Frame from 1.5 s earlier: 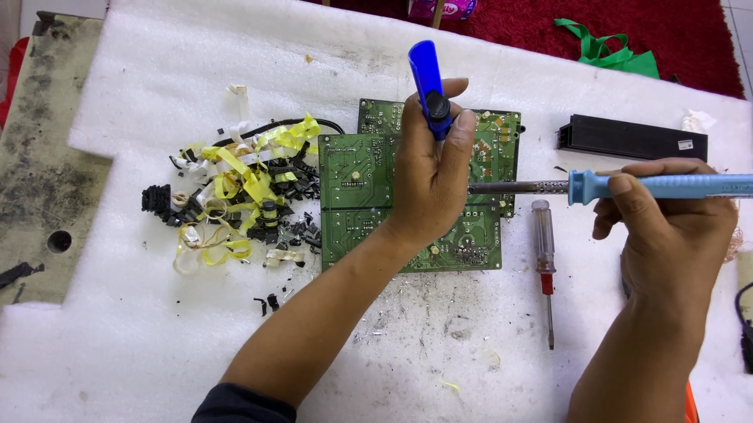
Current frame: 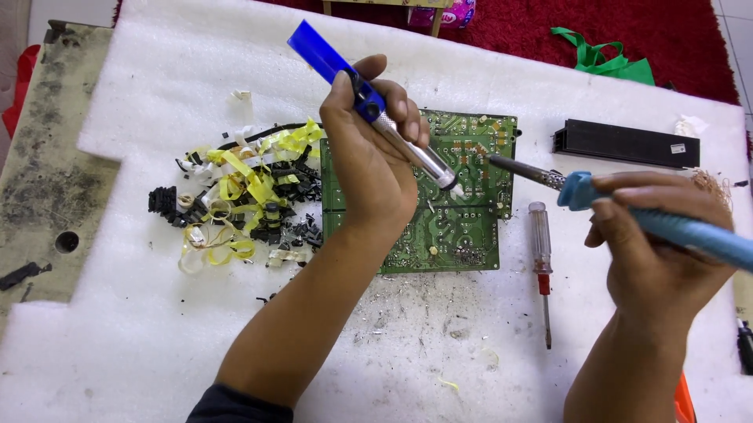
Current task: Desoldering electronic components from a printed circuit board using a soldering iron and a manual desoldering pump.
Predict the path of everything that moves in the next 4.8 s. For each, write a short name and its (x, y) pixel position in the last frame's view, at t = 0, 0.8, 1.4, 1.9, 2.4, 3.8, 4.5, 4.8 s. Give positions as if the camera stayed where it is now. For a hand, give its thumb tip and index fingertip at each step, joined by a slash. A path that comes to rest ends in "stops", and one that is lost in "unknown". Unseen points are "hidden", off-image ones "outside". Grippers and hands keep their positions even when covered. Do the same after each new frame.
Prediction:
blue and silver desoldering pump: (376, 114) (383, 122) (376, 95) (391, 100) (391, 102) (417, 108) (423, 111) (425, 113)
light blue soldering iron: (618, 209) (547, 214) (600, 195) (605, 184) (603, 183) (596, 186) stops
left hand: (343, 83)/(386, 70) (321, 99)/(372, 70) (389, 81)/(387, 57) (406, 91)/(410, 72) (408, 91)/(413, 74) (435, 101)/(435, 73) (449, 111)/(444, 79) (448, 111)/(443, 79)
right hand: (597, 202)/(627, 198) (518, 207)/(527, 204) (622, 171)/(638, 168) (638, 153)/(636, 164) (638, 154)/(638, 163) (608, 165)/(633, 151) (609, 165)/(633, 149) (607, 166)/(633, 144)

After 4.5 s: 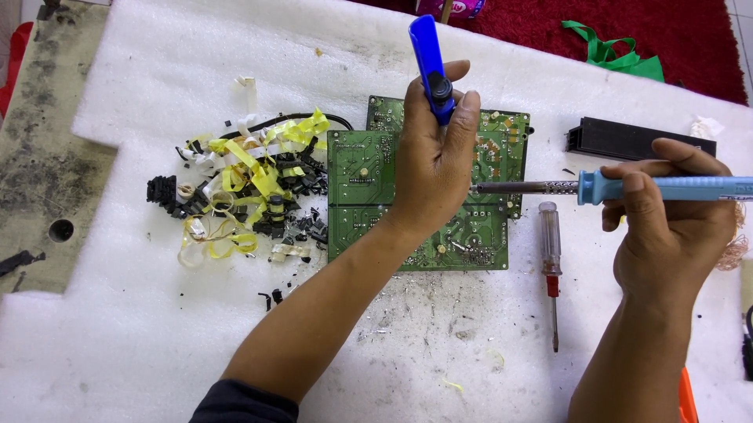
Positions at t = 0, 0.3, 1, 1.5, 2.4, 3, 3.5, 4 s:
blue and silver desoldering pump: (441, 103) (443, 106) (501, 129) (404, 117) (395, 99) (423, 100) (432, 105) (445, 110)
light blue soldering iron: (616, 188) (617, 188) (701, 185) (638, 190) (632, 187) (631, 188) (629, 187) (622, 192)
left hand: (469, 104)/(464, 70) (468, 105)/(464, 70) (515, 149)/(521, 120) (388, 79)/(429, 140) (391, 64)/(412, 54) (449, 98)/(446, 69) (462, 105)/(454, 75) (476, 115)/(468, 80)
right hand: (632, 167)/(658, 150) (629, 167)/(658, 146) outside/(709, 174) (678, 162)/(682, 161) (667, 161)/(676, 161) (665, 159)/(675, 159) (659, 161)/(673, 158) (646, 166)/(670, 154)

